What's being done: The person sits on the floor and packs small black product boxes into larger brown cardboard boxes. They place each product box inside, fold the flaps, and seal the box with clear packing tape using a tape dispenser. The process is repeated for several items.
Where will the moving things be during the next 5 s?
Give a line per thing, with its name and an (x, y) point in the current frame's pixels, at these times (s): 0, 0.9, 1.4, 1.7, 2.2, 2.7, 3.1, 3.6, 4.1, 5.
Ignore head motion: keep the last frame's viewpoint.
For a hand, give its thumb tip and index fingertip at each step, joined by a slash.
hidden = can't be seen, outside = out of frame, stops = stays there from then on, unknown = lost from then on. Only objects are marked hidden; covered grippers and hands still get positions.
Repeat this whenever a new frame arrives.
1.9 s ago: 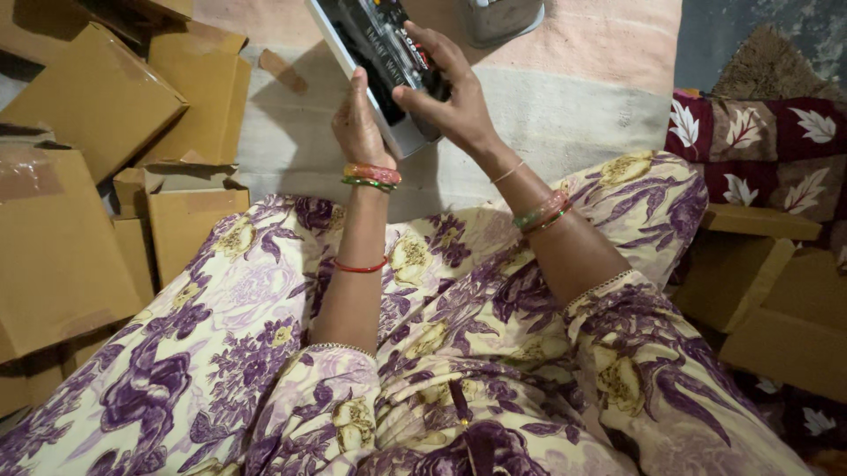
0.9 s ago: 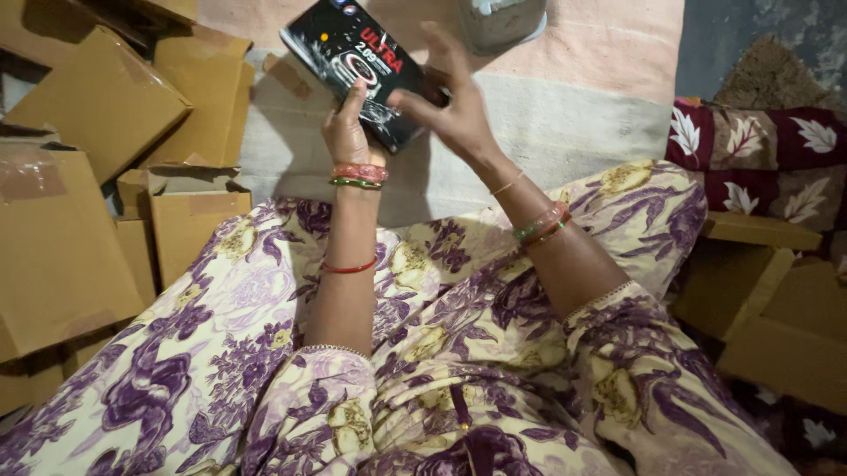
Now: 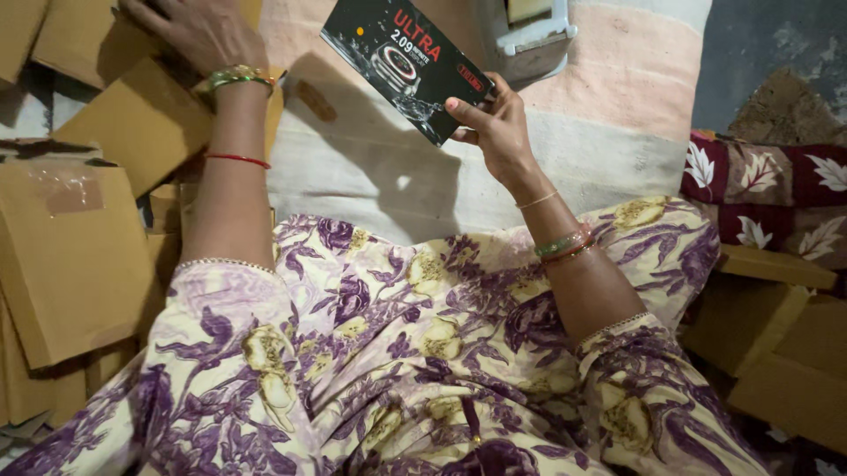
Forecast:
black smartwatch box: (408, 63) (584, 22) (637, 13) outside (589, 5) (558, 25) (542, 38) (466, 53) (425, 66) hidden
brown cardboard box: hidden (375, 67) (428, 64) (461, 63) (456, 86) (444, 109) (430, 108) (427, 114) (415, 99) (410, 100)
left hand: (218, 11)/(207, 3) (425, 42)/outside (467, 22)/outside (490, 53)/outside (425, 57)/(451, 5) (413, 58)/(414, 27) (373, 53)/(401, 15) (369, 58)/(401, 30) (348, 61)/(375, 16) (381, 72)/(354, 19)
right hand: (451, 103)/(463, 84) (625, 25)/(612, 15) (695, 3)/outside outside (715, 4)/outside (670, 23)/outside (635, 33)/outside (470, 53)/outside (460, 39)/outside (429, 57)/(428, 17)

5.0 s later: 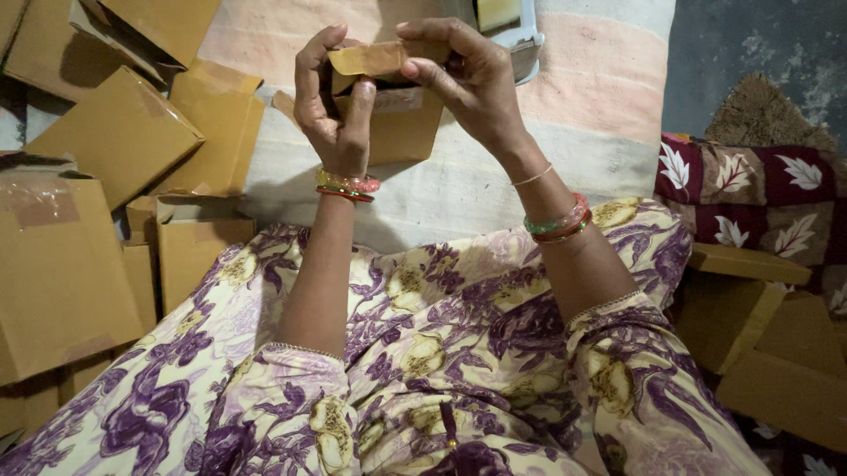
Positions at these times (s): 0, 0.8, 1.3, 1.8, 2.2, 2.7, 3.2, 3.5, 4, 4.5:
left hand: (365, 83)/(339, 36) (350, 86)/(357, 68) (364, 94)/(357, 75) (332, 103)/(354, 90) (350, 83)/(358, 102) (377, 84)/(355, 77) (385, 89)/(365, 84) (383, 88)/(364, 83) (382, 90)/(372, 87) (358, 84)/(381, 88)
right hand: (408, 69)/(407, 33) (410, 84)/(395, 61) (412, 102)/(393, 64) (410, 110)/(390, 81) (406, 109)/(394, 92) (500, 44)/(515, 20) (492, 37)/(507, 48) (514, 48)/(509, 57) (506, 86)/(509, 92) (485, 87)/(486, 86)

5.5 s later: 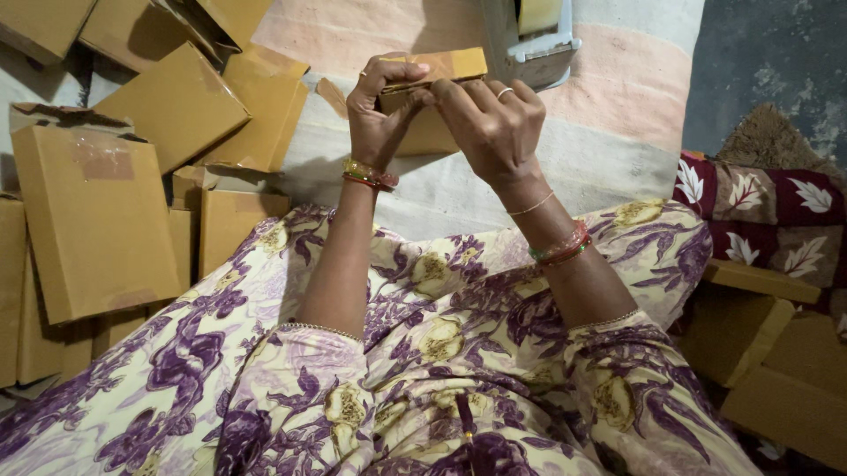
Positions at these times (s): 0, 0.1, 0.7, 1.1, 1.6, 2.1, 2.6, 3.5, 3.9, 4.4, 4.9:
brown cardboard box: (429, 100) (428, 101) (431, 100) (433, 107) (432, 106) (430, 108) (427, 107) (399, 119) (393, 115) (396, 126) (389, 126)
left hand: (436, 99)/(420, 74) (438, 96)/(421, 76) (440, 98)/(416, 73) (440, 95)/(421, 81) (425, 76)/(395, 64) (388, 65)/(399, 65) (375, 72)/(393, 69) (352, 126)/(324, 113) (350, 129)/(323, 113) (355, 131)/(330, 117) (362, 120)/(323, 117)
right hand: (430, 95)/(446, 82) (429, 93)/(462, 55) (433, 110)/(441, 68) (434, 102)/(447, 76) (433, 104)/(466, 39) (440, 89)/(430, 69) (434, 96)/(428, 72) (457, 113)/(472, 83) (449, 126)/(468, 81) (396, 150)/(427, 97) (402, 128)/(436, 75)

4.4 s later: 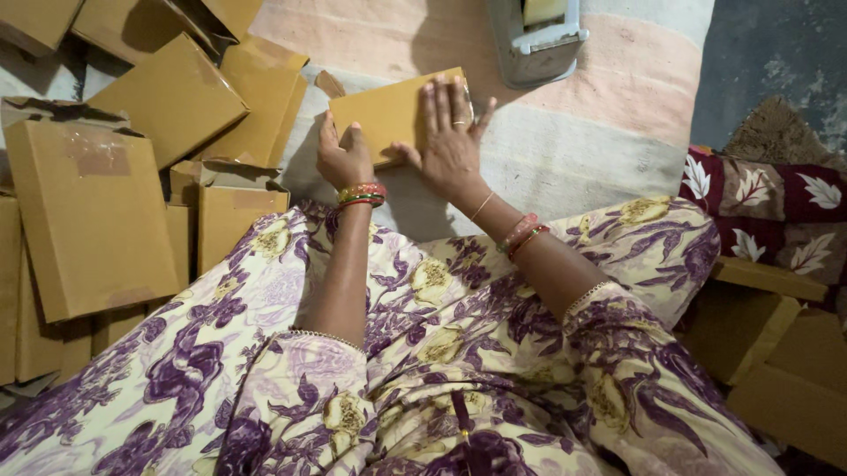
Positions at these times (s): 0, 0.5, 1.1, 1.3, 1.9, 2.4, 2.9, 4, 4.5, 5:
brown cardboard box: (394, 119) (387, 118) (402, 86) (403, 126) (403, 124) (404, 120) (409, 126) hidden hidden outside
brown cardboard box: (172, 99) (172, 99) (172, 99) (172, 99) (172, 99) (172, 99) (172, 99) (172, 99) (172, 99) (236, 29)
left hand: (353, 124)/(327, 110) (360, 113)/(320, 110) (295, 95)/(323, 97) (328, 116)/(315, 112) (387, 126)/(325, 108) (383, 122)/(327, 108) (356, 120)/(333, 108) (332, 115)/(329, 109) (257, 108)/(171, 37) (276, 71)/outside
right hand: (395, 144)/(427, 89) (401, 121)/(436, 66) (521, 41)/(478, 42) (464, 71)/(462, 70) (395, 139)/(418, 85) (446, 102)/(474, 80) (451, 98)/(460, 90) (796, 221)/(785, 216) (704, 46)/(693, 50) (566, 60)/(572, 50)

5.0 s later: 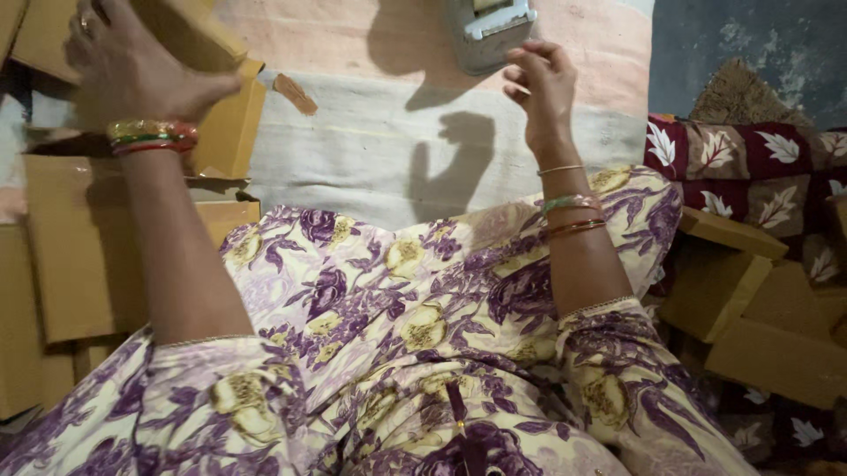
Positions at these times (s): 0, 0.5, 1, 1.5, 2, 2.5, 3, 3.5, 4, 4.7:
brown cardboard box: (179, 40) (336, 94) (360, 79) (329, 68) (328, 39) (340, 46) (337, 56) (374, 66) (285, 33) hidden
black smartwatch box: hidden hidden hidden hidden hidden outside outside outside (352, 59) (335, 38)
left hand: (230, 82)/outside (270, 80)/(277, 64) (317, 97)/(309, 92) outside outside outside outside (260, 33)/outside (313, 65)/(315, 68) (325, 71)/(301, 42)
right hand: (518, 55)/(524, 46) (420, 126)/(413, 78) (424, 119)/(435, 83) (412, 108)/(402, 73) (399, 101)/(404, 59) (400, 99)/(411, 55) (398, 90)/(411, 61) (390, 64)/(389, 37) (391, 79)/(384, 55) (408, 40)/(379, 68)

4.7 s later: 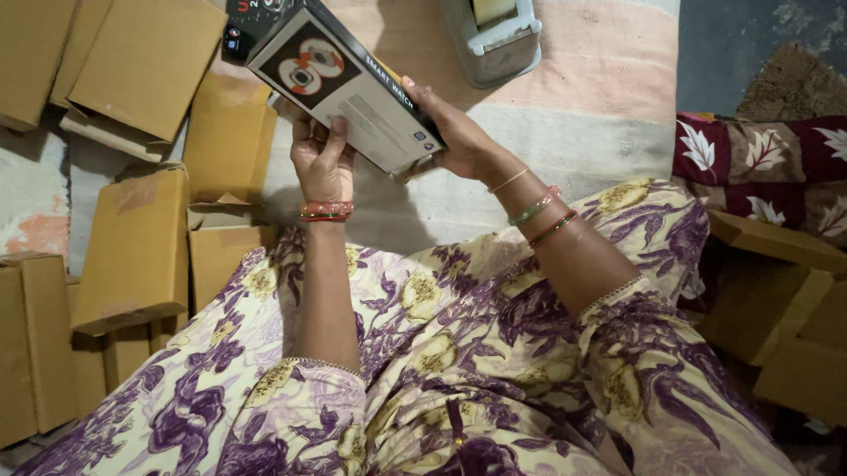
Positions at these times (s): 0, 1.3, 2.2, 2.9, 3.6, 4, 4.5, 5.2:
brown cardboard box: hidden (349, 85) (410, 88) (413, 113) (397, 121) (406, 131) (398, 110) (398, 113)
black smartwatch box: (349, 90) (469, 20) (510, 15) (484, 43) (436, 55) (399, 69) (399, 102) hidden
left hand: (340, 122)/(318, 96) (426, 63)/(405, 68) (349, 57)/(365, 37) (366, 69)/(363, 27) (338, 80)/(348, 51) (357, 94)/(364, 63) (319, 87)/(355, 63) (361, 80)/(364, 54)
right hand: (418, 87)/(392, 112) (546, 17)/outside (638, 3)/outside (575, 34)/(603, 39) (471, 64)/outside (421, 77)/(405, 5) (431, 46)/(426, 9) (422, 83)/(420, 37)

